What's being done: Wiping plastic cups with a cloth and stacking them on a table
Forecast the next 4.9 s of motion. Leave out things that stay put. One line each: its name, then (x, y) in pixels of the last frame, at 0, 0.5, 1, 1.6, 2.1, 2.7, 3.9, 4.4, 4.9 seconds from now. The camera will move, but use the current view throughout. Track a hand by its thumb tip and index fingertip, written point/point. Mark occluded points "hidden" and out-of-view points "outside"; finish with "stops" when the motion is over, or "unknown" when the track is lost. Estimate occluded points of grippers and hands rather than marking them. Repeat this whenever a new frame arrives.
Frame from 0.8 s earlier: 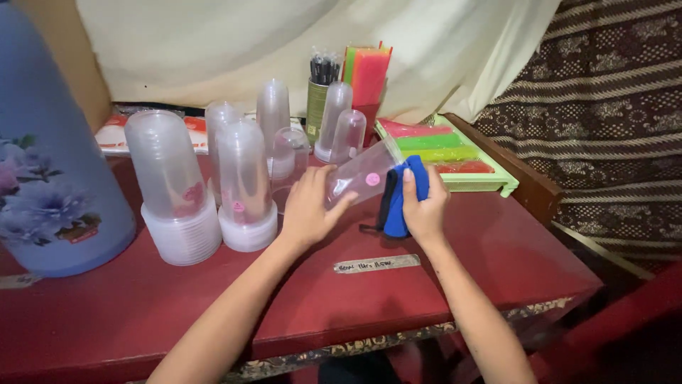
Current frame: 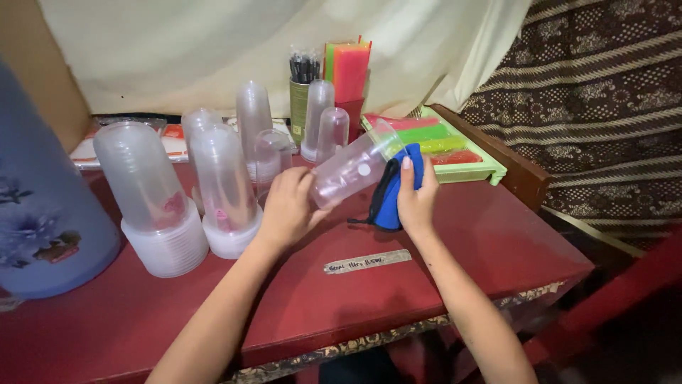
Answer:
clear plastic cup with pink sticker: (355, 169) (356, 168) (348, 167) (354, 164) (313, 127) (314, 143) (319, 141) (323, 151) (335, 165)
blue cloth with black edge: (394, 190) (392, 189) (387, 194) (397, 186) (364, 201) (356, 202) (348, 210) (342, 225) (370, 197)
left hand: (331, 206)/(314, 174) (319, 176)/(319, 173) (322, 208)/(313, 164) (345, 196)/(322, 162) (308, 166)/(313, 160) (329, 177)/(342, 179) (327, 179)/(338, 186) (330, 183)/(334, 181) (349, 198)/(342, 181)
right hand: (407, 158)/(404, 163) (403, 159)/(404, 166) (392, 164)/(396, 167) (407, 170)/(414, 154) (350, 217)/(370, 190) (343, 210)/(333, 203) (339, 217)/(331, 211) (336, 226)/(335, 206) (372, 181)/(378, 167)

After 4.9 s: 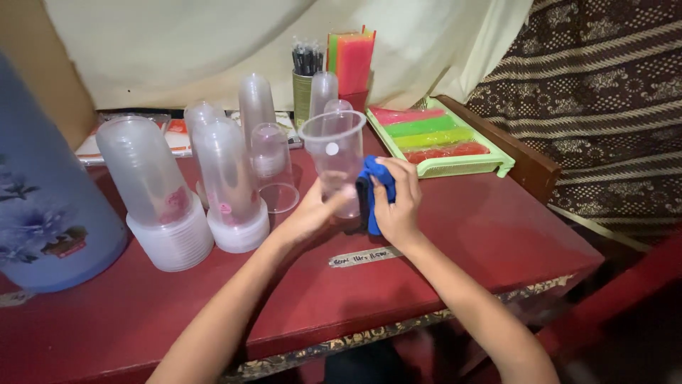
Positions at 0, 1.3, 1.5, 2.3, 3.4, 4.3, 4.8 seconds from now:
clear plastic cup with pink sticker: (338, 160) (354, 191) (351, 190) (355, 164) (350, 155) (327, 163) (343, 177)
blue cloth with black edge: (373, 192) (378, 171) (382, 170) (378, 176) (363, 222) stops
left hand: (352, 192)/(345, 175) (362, 198)/(350, 179) (368, 204)/(342, 178) (366, 203)/(330, 156) (319, 181)/(307, 142) (346, 186)/(315, 160) (361, 206)/(325, 157)
right hand: (375, 175)/(381, 161) (380, 173)/(380, 148) (383, 170)/(386, 148) (369, 179)/(378, 156) (377, 163)/(347, 168) (355, 180)/(353, 154) (384, 154)/(362, 158)

